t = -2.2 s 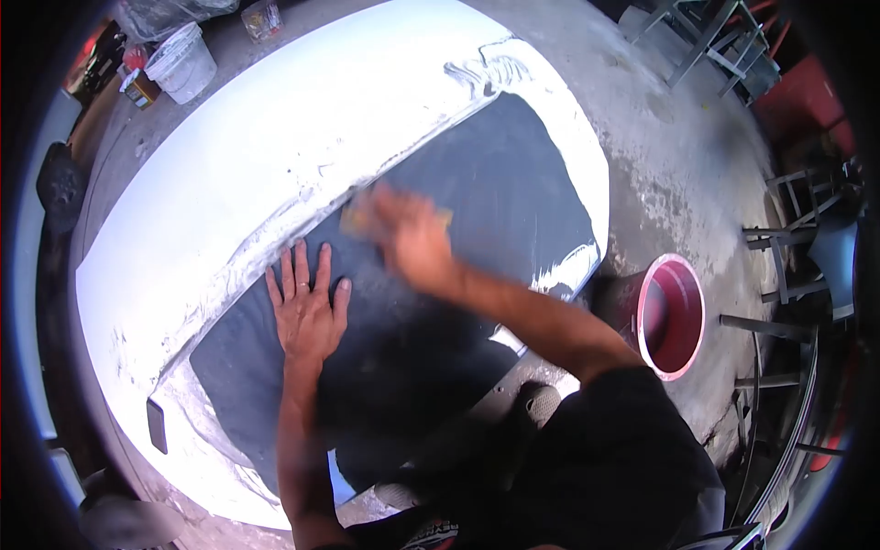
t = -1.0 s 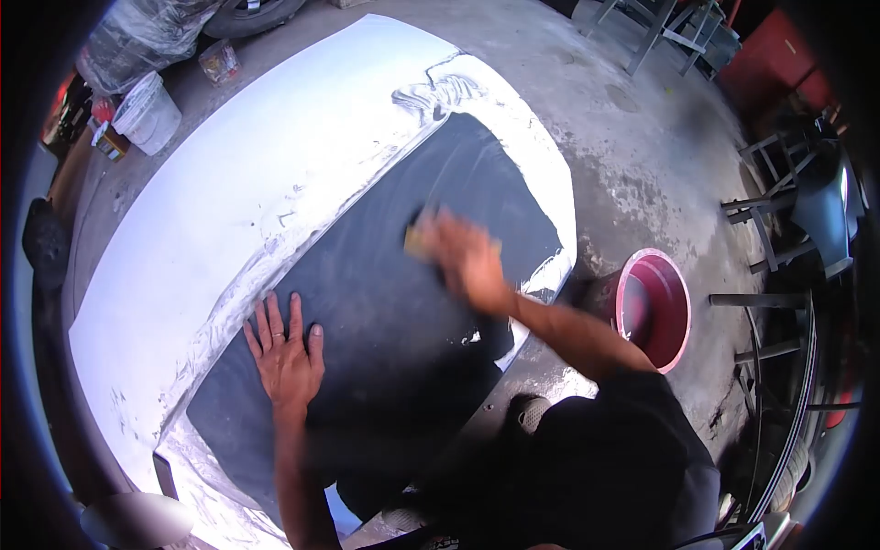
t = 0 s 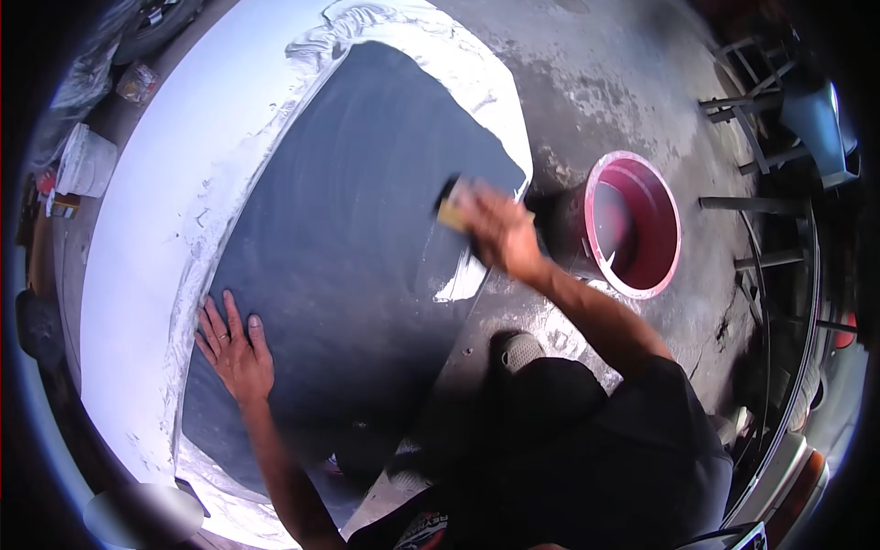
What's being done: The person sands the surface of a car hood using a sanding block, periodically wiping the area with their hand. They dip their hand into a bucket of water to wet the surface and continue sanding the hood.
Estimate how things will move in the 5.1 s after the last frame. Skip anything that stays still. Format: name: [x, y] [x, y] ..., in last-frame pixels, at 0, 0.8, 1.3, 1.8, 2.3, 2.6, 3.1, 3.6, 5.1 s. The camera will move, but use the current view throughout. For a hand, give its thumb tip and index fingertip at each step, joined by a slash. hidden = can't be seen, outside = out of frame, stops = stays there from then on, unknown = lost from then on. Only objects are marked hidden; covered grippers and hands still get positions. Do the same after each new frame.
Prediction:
yellow and black sanding block: [477, 216] [503, 143] [401, 183] [319, 261] [297, 156] [282, 230] [490, 164] [500, 159] [497, 160]
right hand: [476, 233]/[458, 206] [499, 150]/[495, 123] [407, 190]/[383, 164] [338, 278]/[295, 269] [310, 165]/[274, 150] [304, 248]/[260, 237] [489, 179]/[478, 146] [496, 182]/[485, 142] [496, 175]/[485, 143]

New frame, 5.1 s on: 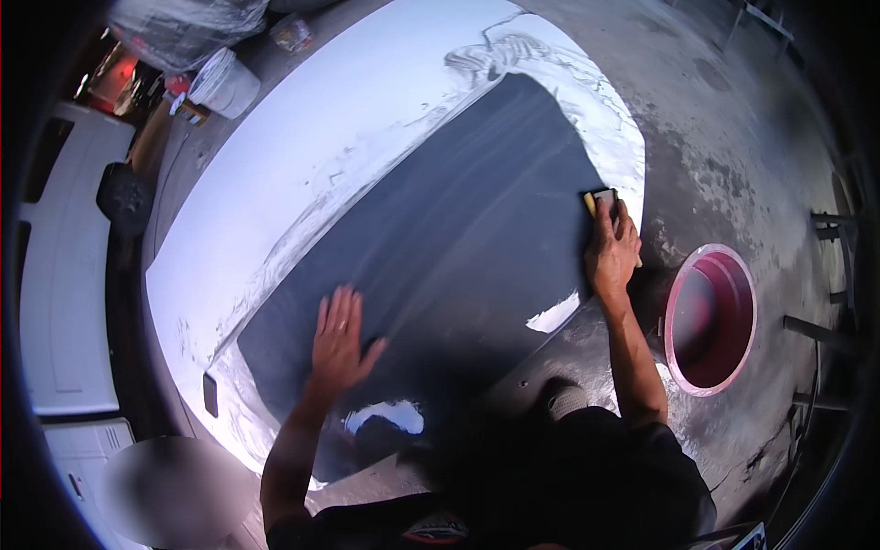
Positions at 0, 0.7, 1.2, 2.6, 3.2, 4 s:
yellow and black sanding block: [608, 220] [603, 214] [605, 217] [379, 354] [323, 229] [391, 178]
left hand: [382, 342]/[355, 296] [556, 126]/[533, 87] [417, 245]/[398, 194] [274, 327]/[255, 304] [271, 337]/[257, 316] [275, 339]/[253, 317]
right hand: [604, 233]/[602, 201] [602, 238]/[599, 199] [602, 233]/[600, 202] [387, 371]/[363, 357] [318, 237]/[305, 219] [390, 193]/[376, 165]

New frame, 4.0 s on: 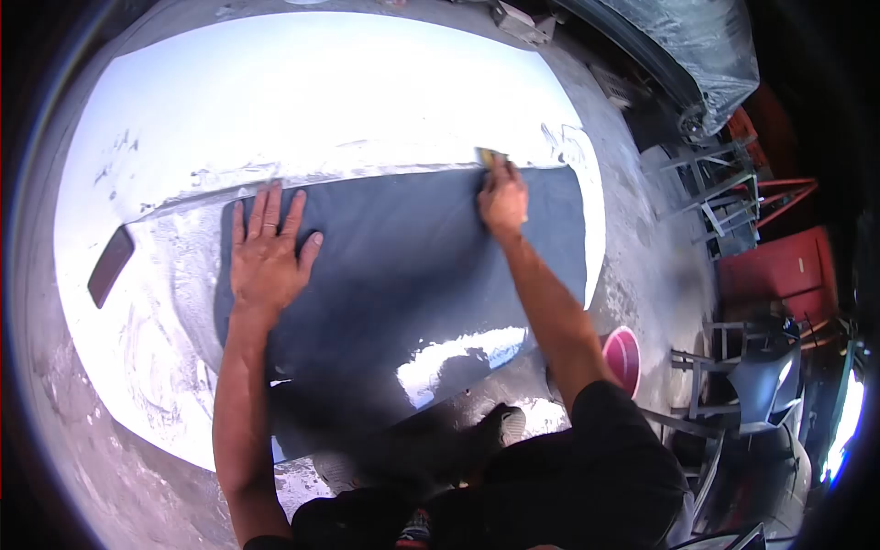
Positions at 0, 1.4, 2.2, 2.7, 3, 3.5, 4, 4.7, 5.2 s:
yellow and black sanding block: [498, 176] [483, 315] [517, 330] [537, 276] [477, 327] [530, 212] [519, 186] [542, 180] [551, 233]
right hand: [486, 185]/[493, 158] [485, 328]/[479, 307] [521, 328]/[531, 305] [527, 291]/[540, 266] [489, 323]/[492, 295] [519, 231]/[523, 209] [502, 200]/[513, 172] [518, 198]/[525, 172] [537, 245]/[544, 222]

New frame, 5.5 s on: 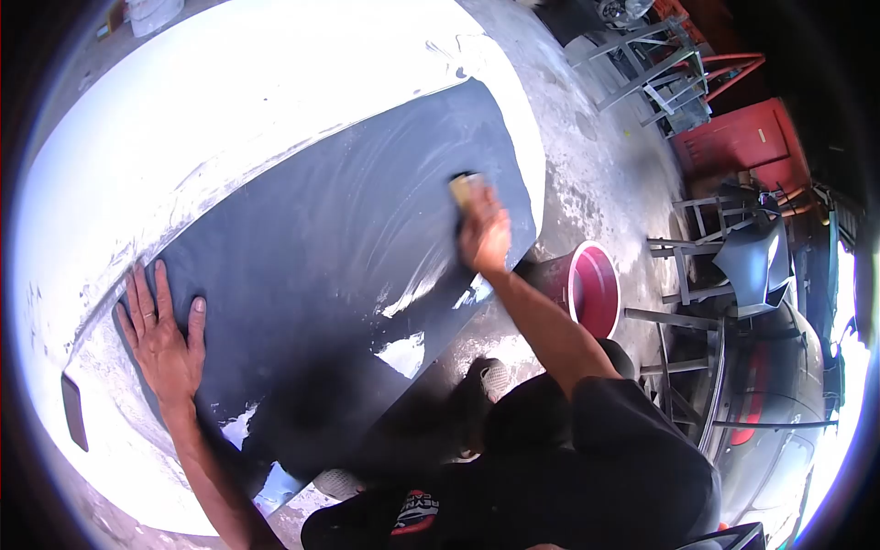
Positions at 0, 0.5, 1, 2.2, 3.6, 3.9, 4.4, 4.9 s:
yellow and black sanding block: [474, 205] [496, 188] [374, 168] [430, 145] [521, 165] [475, 266] [526, 217] [507, 224]
right hand: [467, 222]/[468, 197] [474, 201]/[483, 173] [369, 196]/[362, 161] [429, 165]/[428, 132] [508, 178]/[511, 158] [485, 264]/[475, 245] [507, 234]/[525, 205] [500, 243]/[504, 215]

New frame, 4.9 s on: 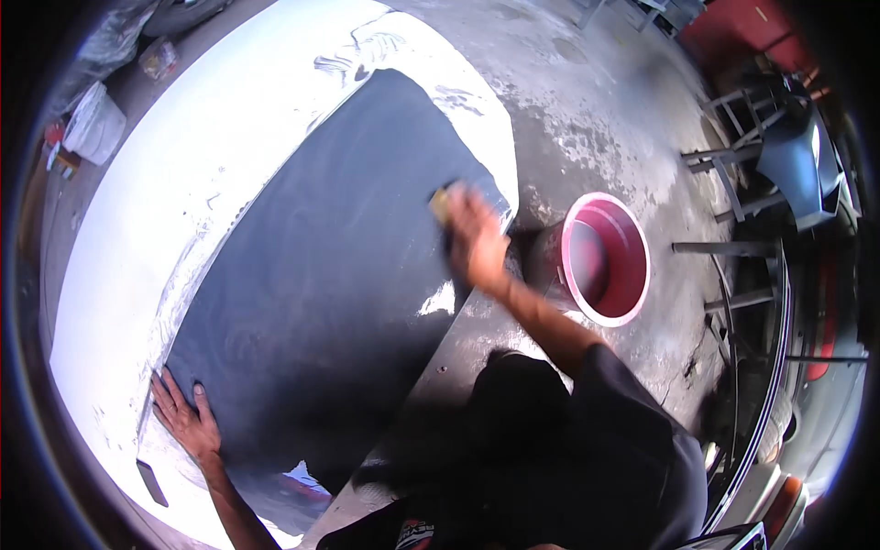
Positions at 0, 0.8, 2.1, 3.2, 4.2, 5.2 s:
yellow and black sanding block: [461, 217] [382, 165] [275, 224] [325, 152] [412, 133] [330, 182]
right hand: [461, 240]/[451, 210] [391, 169]/[384, 144] [291, 224]/[257, 202] [343, 145]/[325, 121] [405, 185]/[392, 159] [338, 205]/[320, 175]

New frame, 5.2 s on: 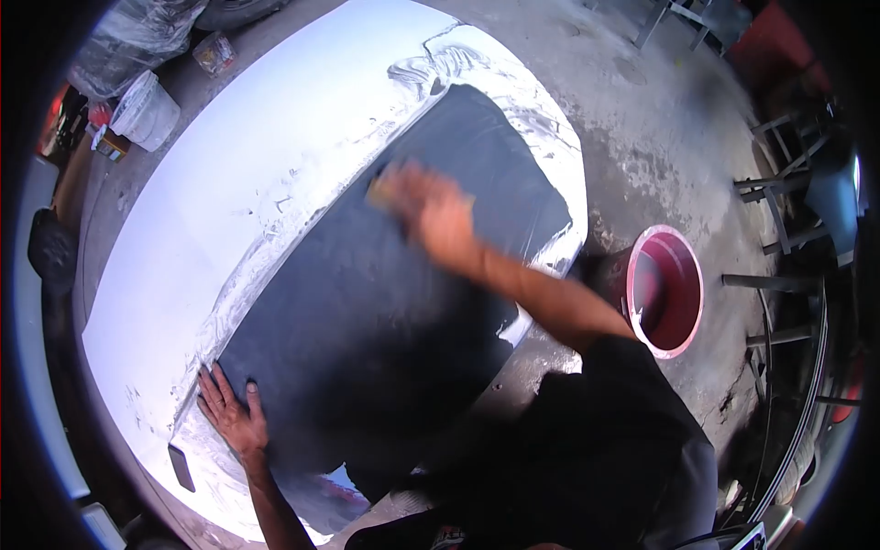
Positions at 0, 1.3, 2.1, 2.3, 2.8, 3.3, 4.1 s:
yellow and black sanding block: [410, 197] [415, 262] [483, 339] [568, 203] [549, 222] [685, 263] [681, 298]
right hand: [417, 220]/[400, 189] [428, 259]/[401, 235] [515, 282]/[502, 257] [548, 227]/[551, 190] [537, 247]/[538, 214] [682, 272]/[678, 251] [663, 286]/[651, 265]

